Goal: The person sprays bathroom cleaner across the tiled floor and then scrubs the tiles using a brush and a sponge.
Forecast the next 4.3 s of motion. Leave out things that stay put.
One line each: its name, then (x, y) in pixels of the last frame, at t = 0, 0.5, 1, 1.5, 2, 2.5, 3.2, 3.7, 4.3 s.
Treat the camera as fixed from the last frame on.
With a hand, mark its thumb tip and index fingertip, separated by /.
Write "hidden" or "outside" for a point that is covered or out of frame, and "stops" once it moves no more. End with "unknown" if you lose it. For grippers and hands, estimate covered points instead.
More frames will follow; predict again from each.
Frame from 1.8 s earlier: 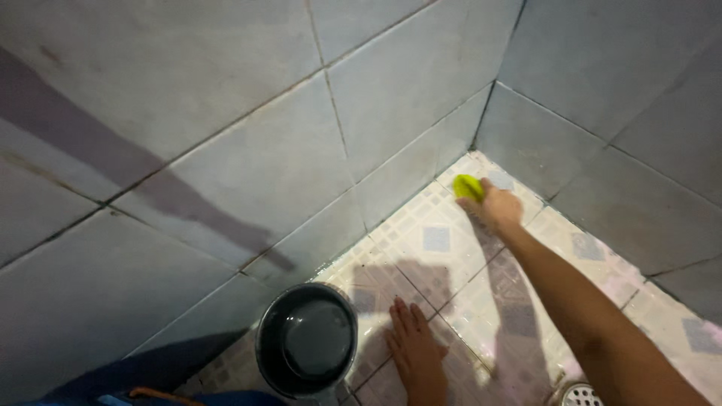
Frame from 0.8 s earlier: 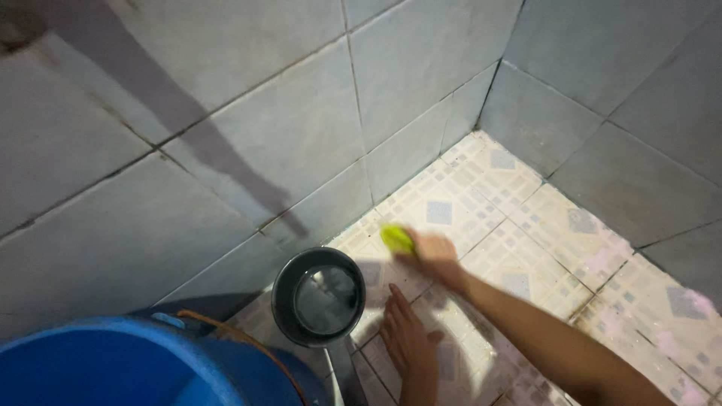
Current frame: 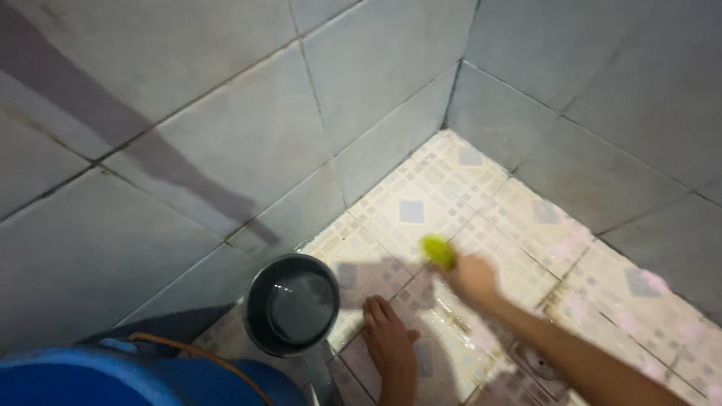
yellow-green scrub brush: (440, 253) (472, 213) (460, 220) (490, 207) (534, 255) (550, 265) (514, 237) (509, 235) (581, 242)
left hand: (417, 334)/(376, 297) (448, 302)/(418, 256) (448, 306)/(429, 261) (448, 306)/(426, 260) (449, 307)/(429, 260) (446, 310)/(431, 264) (447, 311)/(431, 264) (455, 316)/(431, 267) (457, 315)/(433, 264)
right hand: (427, 267)/(449, 258) (462, 225)/(481, 206) (459, 225)/(478, 201) (483, 219)/(501, 201) (527, 273)/(540, 245) (546, 283)/(549, 249) (507, 255)/(517, 228) (501, 249)/(513, 224) (576, 257)/(596, 232)

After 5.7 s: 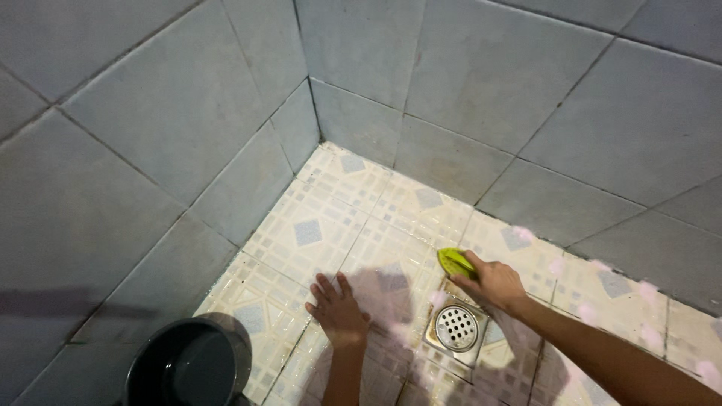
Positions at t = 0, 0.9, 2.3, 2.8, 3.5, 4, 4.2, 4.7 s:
yellow-green scrub brush: (457, 264) (471, 237) (466, 248) (434, 305) (365, 204) (448, 234) (390, 212) (462, 217)
left hand: (367, 315)/(340, 276) (405, 328)/(406, 288) (408, 343)/(390, 295) (404, 342)/(380, 294) (399, 339)/(371, 291) (390, 320)/(372, 274) (393, 298)/(378, 254) (400, 304)/(378, 252)
right hand: (452, 276)/(461, 249) (463, 248)/(478, 230) (454, 263)/(471, 240) (437, 328)/(443, 290) (360, 216)/(370, 196) (443, 252)/(451, 225) (384, 226)/(393, 200) (455, 233)/(468, 205)

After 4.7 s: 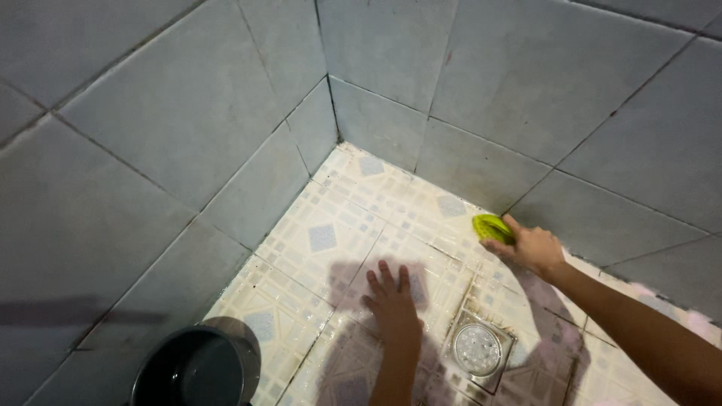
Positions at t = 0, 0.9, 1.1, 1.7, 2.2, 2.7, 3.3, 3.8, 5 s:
yellow-green scrub brush: (494, 230) (339, 319) (329, 334) (419, 345) outside (372, 321) (406, 348) (427, 362) outside
left hand: (422, 321)/(400, 264) (354, 392)/(298, 364) outside/(287, 391) outside outside outside/(345, 399) outside/(356, 368) outside/(352, 371) (418, 398)/(409, 359)
right hand: (485, 247)/(501, 216) (332, 341)/(331, 318) (332, 352)/(340, 326) (410, 370)/(428, 330) outside/(511, 388) (369, 340)/(379, 305) (403, 371)/(408, 331) (422, 391)/(428, 343) outside/(488, 381)

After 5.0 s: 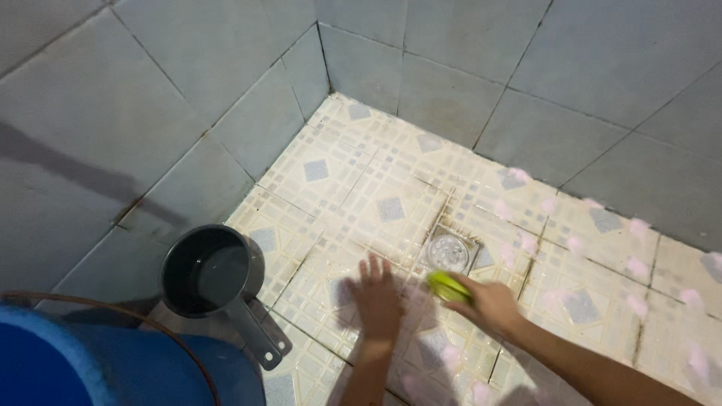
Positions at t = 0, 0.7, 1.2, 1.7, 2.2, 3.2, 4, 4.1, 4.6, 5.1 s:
yellow-green scrub brush: (450, 289) (435, 216) (423, 262) (439, 209) (436, 268) (440, 291) (428, 276) (417, 267) (483, 306) (486, 282)
left hand: (391, 294)/(382, 256) (400, 313)/(373, 260) (391, 305)/(373, 263) (401, 311)/(372, 260) (394, 308)/(372, 263) (401, 311)/(377, 263) (389, 295)/(375, 262) (391, 298)/(374, 262) (404, 290)/(387, 259) (433, 301)/(405, 251)
right hand: (444, 308)/(447, 273) (425, 228)/(444, 203) (423, 284)/(415, 242) (434, 227)/(430, 197) (432, 275)/(419, 253) (436, 310)/(428, 278) (434, 298)/(423, 267) (412, 283)/(408, 254) (482, 326)/(478, 295) (485, 306)/(475, 268)

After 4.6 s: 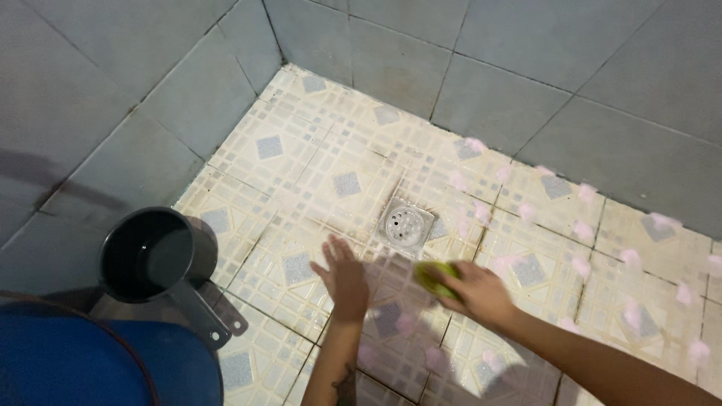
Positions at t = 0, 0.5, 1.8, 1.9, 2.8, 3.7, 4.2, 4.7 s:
yellow-green scrub brush: (437, 279) (441, 255) (461, 277) (467, 255) (487, 223) (472, 182) (439, 252) (402, 189)
left hand: (363, 267)/(344, 237) (392, 276)/(362, 229) (406, 282)/(388, 231) (407, 284)/(389, 232) (407, 286)/(392, 234) (405, 290)/(367, 235) stops
right hand: (437, 298)/(432, 267) (440, 278)/(430, 241) (452, 286)/(448, 257) (483, 279)/(458, 240) (477, 242)/(482, 209) (465, 196)/(467, 166) (440, 272)/(422, 242) (402, 210)/(390, 179)

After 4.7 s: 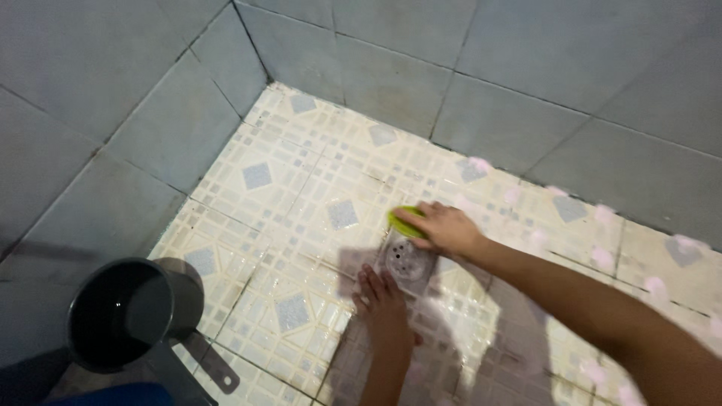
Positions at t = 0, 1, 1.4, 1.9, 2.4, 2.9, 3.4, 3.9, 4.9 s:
yellow-green scrub brush: (407, 222) (407, 190) (520, 230) (405, 174) (525, 193) (449, 157) (510, 182) (443, 152) (509, 203)
left hand: (418, 341)/(376, 271) (413, 317)/(382, 259) (406, 320)/(368, 257) (416, 338)/(372, 266) (416, 340)/(375, 265) (418, 337)/(377, 262) (434, 313)/(404, 243) stops
right hand: (409, 245)/(394, 211) (409, 209)/(397, 177) (516, 251)/(508, 215) (405, 194)/(396, 163) (517, 210)/(541, 189) (444, 175)/(450, 147) (504, 198)/(510, 172) (435, 167)/(440, 140) (500, 219)/(511, 192)

